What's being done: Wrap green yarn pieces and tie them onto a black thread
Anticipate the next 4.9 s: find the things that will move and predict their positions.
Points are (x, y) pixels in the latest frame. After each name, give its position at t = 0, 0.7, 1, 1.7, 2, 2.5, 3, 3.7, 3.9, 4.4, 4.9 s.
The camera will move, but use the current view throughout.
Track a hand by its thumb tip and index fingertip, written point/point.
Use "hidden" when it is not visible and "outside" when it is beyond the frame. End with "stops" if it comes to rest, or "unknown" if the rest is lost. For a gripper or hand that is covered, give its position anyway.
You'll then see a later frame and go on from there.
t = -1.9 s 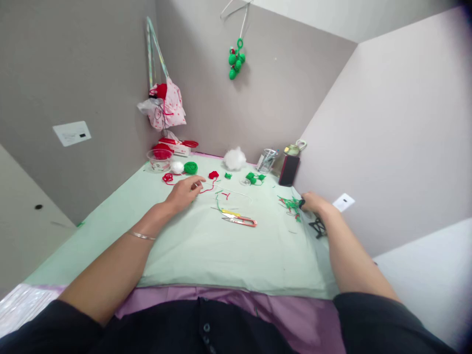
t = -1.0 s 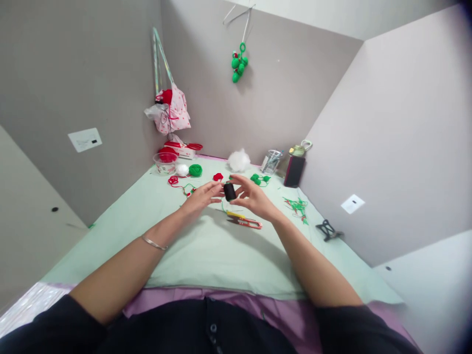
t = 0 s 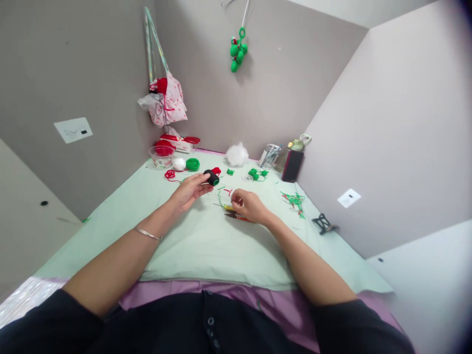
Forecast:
black thread spool: (212, 178) (215, 182) (216, 183) (248, 177) (274, 170) (233, 192) (208, 185) (215, 190) (219, 195) (217, 192) (230, 187)
orange thread snips: (237, 215) (260, 210) (260, 209) (260, 207) (260, 207) (260, 207) (260, 207) (260, 207) (260, 207) (260, 207) hidden
yellow crochet hook: (230, 208) hidden hidden hidden (261, 198) stops
left hand: (210, 175)/(210, 177) (214, 180)/(216, 181) (216, 181)/(216, 182) (227, 196)/(227, 199) (225, 195)/(224, 199) (226, 189)/(228, 194) (211, 177)/(214, 180) (220, 183)/(219, 187) (224, 187)/(222, 193) (220, 182)/(221, 191) (219, 179)/(222, 187)
right hand: (234, 205)/(232, 204) (247, 194)/(244, 195) (238, 194)/(233, 195) (254, 176)/(246, 169) (284, 164)/(269, 169) (232, 200)/(231, 178) (213, 218)/(209, 215) (279, 177)/(275, 178) (233, 197)/(232, 181) (223, 200)/(220, 197) (239, 186)/(239, 194)

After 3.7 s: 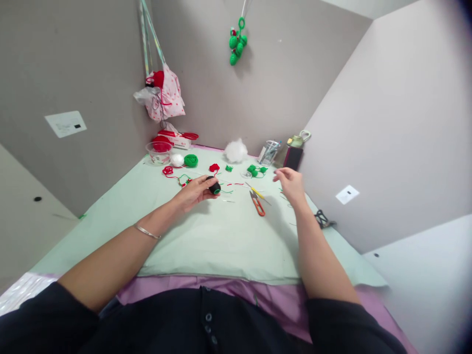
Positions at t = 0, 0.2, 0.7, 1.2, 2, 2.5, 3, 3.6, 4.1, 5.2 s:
black thread spool: (213, 186) (216, 191) (215, 188) (228, 183) (219, 194) (224, 188) (223, 188) (224, 190) (225, 186) (225, 182)
left hand: (218, 179)/(217, 183) (222, 183)/(220, 189) (218, 178)/(219, 188) (217, 175)/(220, 184) (225, 189)/(228, 195) (218, 180)/(221, 185) (221, 181)/(226, 191) (220, 181)/(223, 203) (223, 182)/(225, 185) (218, 180)/(220, 182)
right hand: (277, 173)/(274, 174) (231, 194)/(230, 177) (220, 197)/(218, 194) (237, 182)/(237, 190) (226, 194)/(228, 206) (235, 187)/(232, 194) (228, 194)/(221, 194) (235, 184)/(233, 202) (235, 184)/(234, 197) (237, 184)/(234, 197)

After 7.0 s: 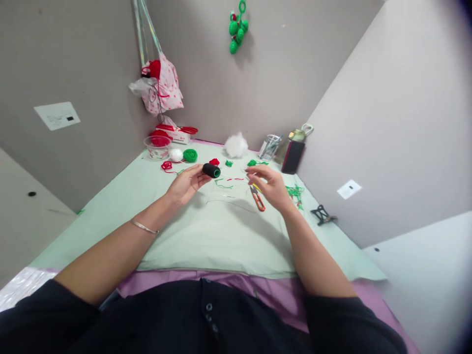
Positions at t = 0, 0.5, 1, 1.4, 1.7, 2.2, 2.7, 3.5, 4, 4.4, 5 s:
black thread spool: (211, 171) (204, 167) (193, 158) (215, 175) (218, 178) (227, 178) (230, 175) (275, 164) (230, 179) (239, 182) (268, 167)
length of black thread: (235, 202) (236, 205) (242, 216) (228, 226) (229, 226) (229, 227) (228, 227) (225, 226) (226, 226) (226, 225) (221, 224)
left hand: (203, 166)/(206, 166) (197, 163)/(197, 165) (184, 156)/(185, 156) (208, 168)/(210, 171) (212, 172)/(214, 175) (220, 177)/(223, 180) (216, 175)/(219, 176) (196, 207)/(200, 207) (235, 201)/(242, 187) (221, 189)/(218, 194) (185, 152)/(180, 161)
right hand: (251, 176)/(247, 173) (241, 179)/(235, 178) (254, 193)/(244, 192) (240, 182)/(239, 174) (230, 190)/(225, 184) (236, 179)/(236, 186) (239, 176)/(241, 187) (283, 159)/(285, 169) (243, 175)/(243, 191) (249, 174)/(248, 185) (277, 160)/(276, 168)

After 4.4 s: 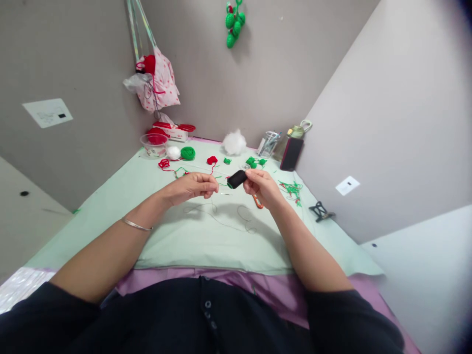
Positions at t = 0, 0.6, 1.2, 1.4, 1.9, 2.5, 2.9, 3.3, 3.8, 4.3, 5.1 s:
black thread spool: (237, 179) (266, 164) (237, 178) (228, 184) (238, 171) (276, 155) (281, 155) (253, 167) (252, 165) (288, 154) (249, 171)
length of black thread: (223, 223) (218, 222) (219, 222) (219, 222) (218, 221) (213, 217) (211, 215) (211, 216) (210, 215) (199, 211) (204, 212)
left hand: (218, 186)/(216, 192) (180, 149)/(176, 158) (221, 188)/(223, 162) (226, 197)/(232, 189) (214, 175)/(217, 183) (163, 157)/(156, 167) (113, 153)/(111, 164) (201, 182)/(206, 164) (212, 177)/(213, 187) (118, 132)/(126, 152) (211, 174)/(212, 183)
right hand: (246, 171)/(246, 183) (274, 157)/(274, 165) (247, 172)/(245, 184) (240, 179)/(237, 187) (250, 171)/(247, 173) (286, 155)/(289, 165) (291, 154)/(294, 164) (264, 164)/(264, 167) (263, 163)/(263, 166) (296, 155)/(299, 164) (260, 166)/(259, 169)

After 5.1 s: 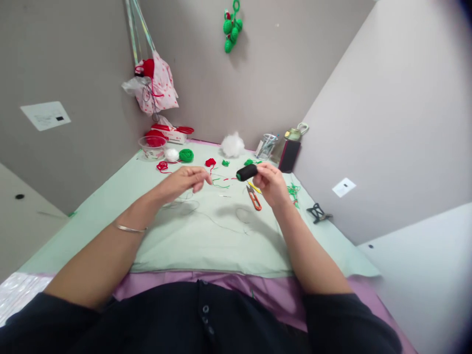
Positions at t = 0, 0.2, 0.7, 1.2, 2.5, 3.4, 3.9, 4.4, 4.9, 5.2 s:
black thread spool: (247, 173) (264, 162) (275, 158) (239, 175) (270, 161) (232, 179) (296, 157) (224, 185) (205, 169) (201, 166)
orange thread snips: (254, 199) (254, 199) (254, 199) (254, 199) (254, 199) (254, 199) (254, 199) (255, 199) (255, 199) (256, 186)
left hand: (209, 176)/(210, 185) (178, 148)/(180, 157) (139, 132)/(147, 138) (202, 167)/(203, 155) (199, 198)/(198, 206) (224, 196)/(231, 197) (195, 195)/(202, 189) (225, 188)/(230, 183) (206, 167)/(212, 169) (199, 162)/(211, 166)
right hand: (258, 169)/(257, 171) (274, 160)/(275, 165) (284, 156)/(286, 166) (249, 171)/(248, 175) (280, 157)/(281, 166) (244, 174)/(241, 175) (306, 153)/(307, 166) (236, 180)/(230, 180) (255, 196)/(253, 196) (264, 185)/(257, 186)

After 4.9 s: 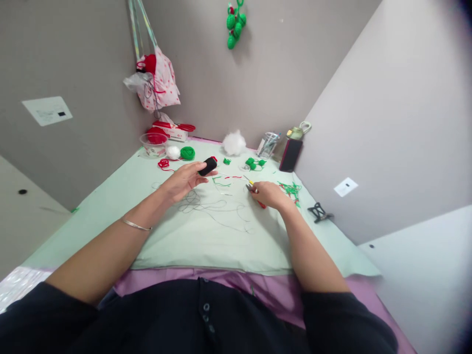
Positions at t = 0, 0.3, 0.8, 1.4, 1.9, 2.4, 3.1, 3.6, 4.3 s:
black thread spool: (207, 166) (203, 163) (215, 174) (220, 178) (195, 161) (188, 160) stops
orange thread snips: (257, 198) (257, 185) (241, 185) (233, 193) (252, 178) (248, 178) (243, 174) (239, 172) (247, 177)
left hand: (208, 165)/(214, 166) (201, 160)/(213, 163) (217, 172)/(219, 174) (222, 177)/(225, 177) (198, 164)/(197, 157) (208, 164)/(208, 165) (221, 178)/(219, 182) (229, 188)/(225, 194) (218, 177)/(212, 184)
right hand: (256, 194)/(254, 194) (266, 183)/(258, 184) (239, 186)/(232, 187) (229, 195)/(227, 199) (251, 169)/(240, 178) (247, 169)/(236, 178) (245, 168)/(235, 178) (238, 174)/(231, 172) (256, 163)/(252, 167)

